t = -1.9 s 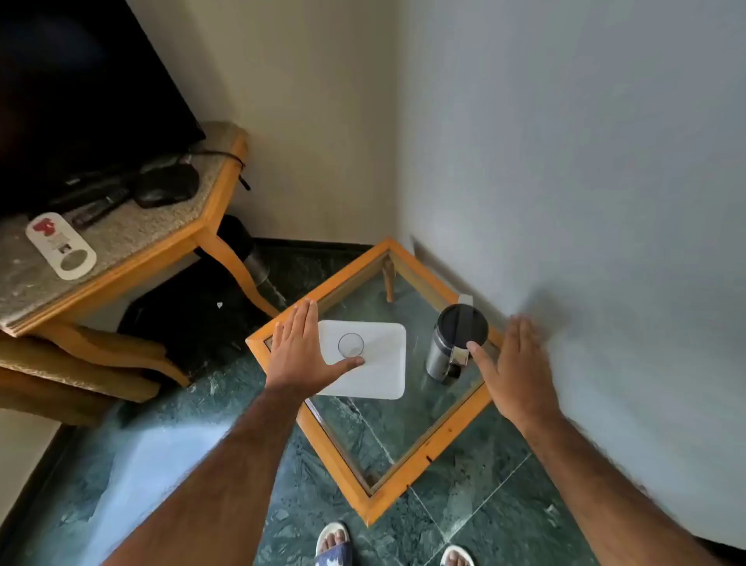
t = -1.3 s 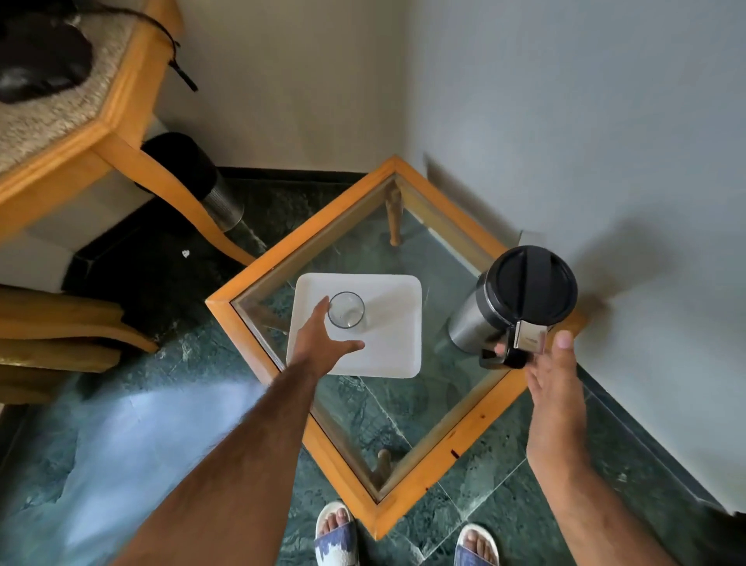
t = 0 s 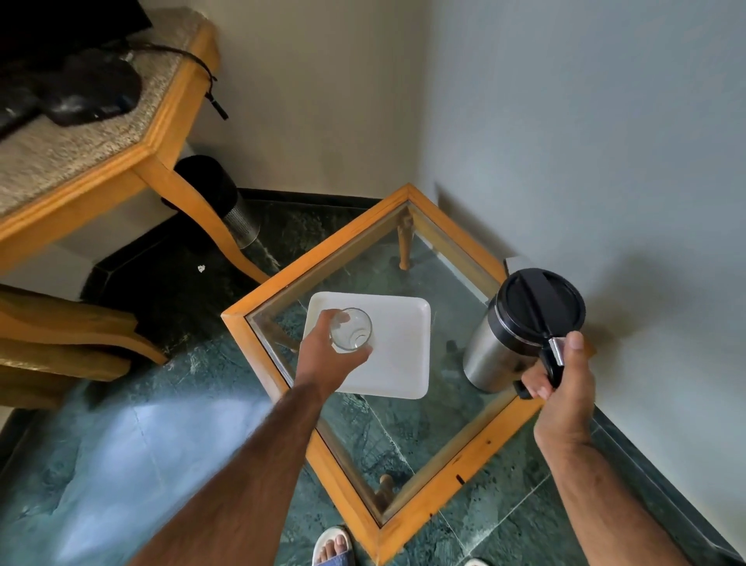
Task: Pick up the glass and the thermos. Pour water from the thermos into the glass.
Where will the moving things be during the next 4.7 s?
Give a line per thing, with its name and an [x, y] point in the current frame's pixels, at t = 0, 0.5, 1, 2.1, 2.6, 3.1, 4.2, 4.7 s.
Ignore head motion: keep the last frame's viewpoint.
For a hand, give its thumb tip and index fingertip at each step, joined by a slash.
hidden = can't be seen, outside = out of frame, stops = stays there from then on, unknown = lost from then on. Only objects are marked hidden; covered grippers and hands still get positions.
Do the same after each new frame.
clear drinking glass: [350, 330] [353, 320] [358, 302] [363, 316] [363, 321] [359, 327] [360, 334] [361, 339]
steel thermos with black lid: [522, 328] [515, 339] [510, 311] [488, 313] [490, 312] [487, 315] [484, 318] [484, 322]
left hand: [372, 346]/[346, 314] [379, 342]/[353, 307] [390, 335]/[360, 287] [396, 345]/[371, 293] [399, 352]/[373, 300] [394, 357]/[369, 306] [394, 365]/[369, 314] [394, 367]/[367, 317]
right hand: [572, 333]/[530, 366] [598, 334]/[586, 414] [609, 259]/[629, 348] [505, 252]/[595, 306] [468, 247]/[567, 293] [440, 258]/[535, 287] [419, 266]/[527, 280] [418, 269]/[519, 282]

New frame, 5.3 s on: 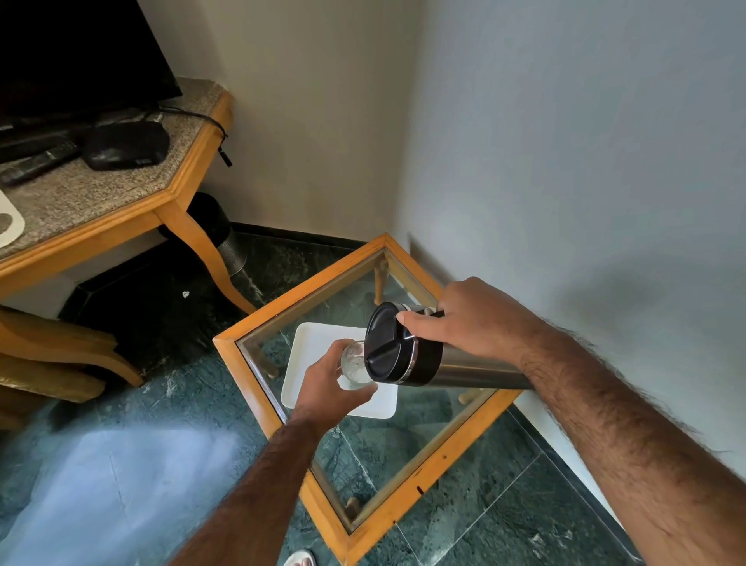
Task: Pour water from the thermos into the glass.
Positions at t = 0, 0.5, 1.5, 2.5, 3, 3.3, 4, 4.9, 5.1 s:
clear drinking glass: [356, 364] [358, 366] [359, 368] [359, 369] [358, 371] [359, 373] [358, 378] stops
steel thermos with black lid: [444, 355] [448, 356] [448, 361] [446, 362] [447, 364] [444, 366] stops
right hand: [399, 318]/[460, 329] [402, 318]/[461, 332] [401, 324]/[458, 336] [399, 324]/[453, 339] [398, 326]/[454, 340] [395, 329]/[450, 342] stops

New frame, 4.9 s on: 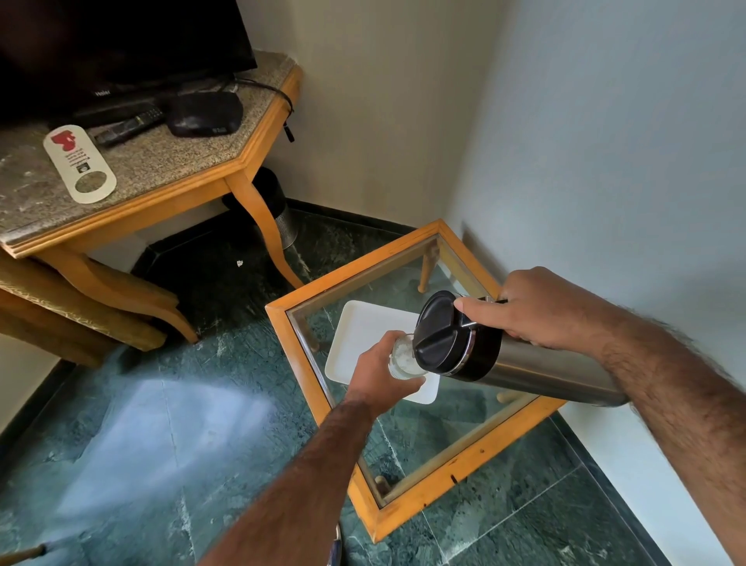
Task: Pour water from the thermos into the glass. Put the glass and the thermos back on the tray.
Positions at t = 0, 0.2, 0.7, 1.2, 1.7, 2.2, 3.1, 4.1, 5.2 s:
clear drinking glass: [404, 358] [405, 358] [405, 357] [405, 360] [404, 359] [405, 360] [404, 362] [407, 359] [393, 344]
steel thermos with black lid: [511, 355] [512, 355] [512, 357] [509, 357] [502, 355] [504, 355] [501, 359] [503, 357] [513, 319]
left hand: [425, 382]/[408, 340] [425, 383]/[408, 340] [427, 381]/[409, 338] [426, 382]/[408, 342] [427, 383]/[410, 342] [427, 384]/[409, 342] [427, 385]/[409, 343] [426, 382]/[405, 341] [410, 362]/[389, 328]
right hand: [455, 305]/[519, 331] [455, 304]/[521, 329] [453, 309]/[522, 334] [448, 305]/[515, 336] [438, 305]/[509, 332] [440, 304]/[509, 335] [438, 306]/[515, 342] [483, 291]/[546, 343] [567, 335]/[559, 314]

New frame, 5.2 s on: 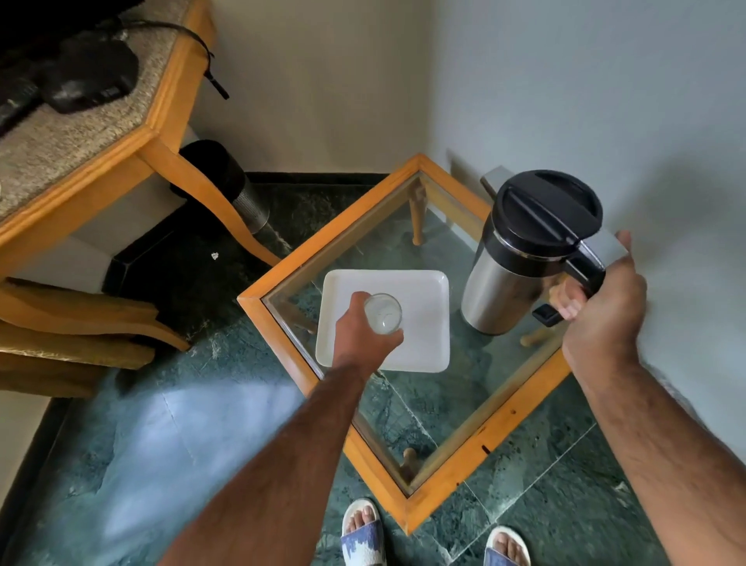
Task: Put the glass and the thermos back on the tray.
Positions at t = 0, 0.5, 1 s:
steel thermos with black lid: [527, 251] [524, 267] [512, 285]
right hand: [607, 257]/[590, 230] [590, 282]/[582, 281] [558, 296]/[558, 307]

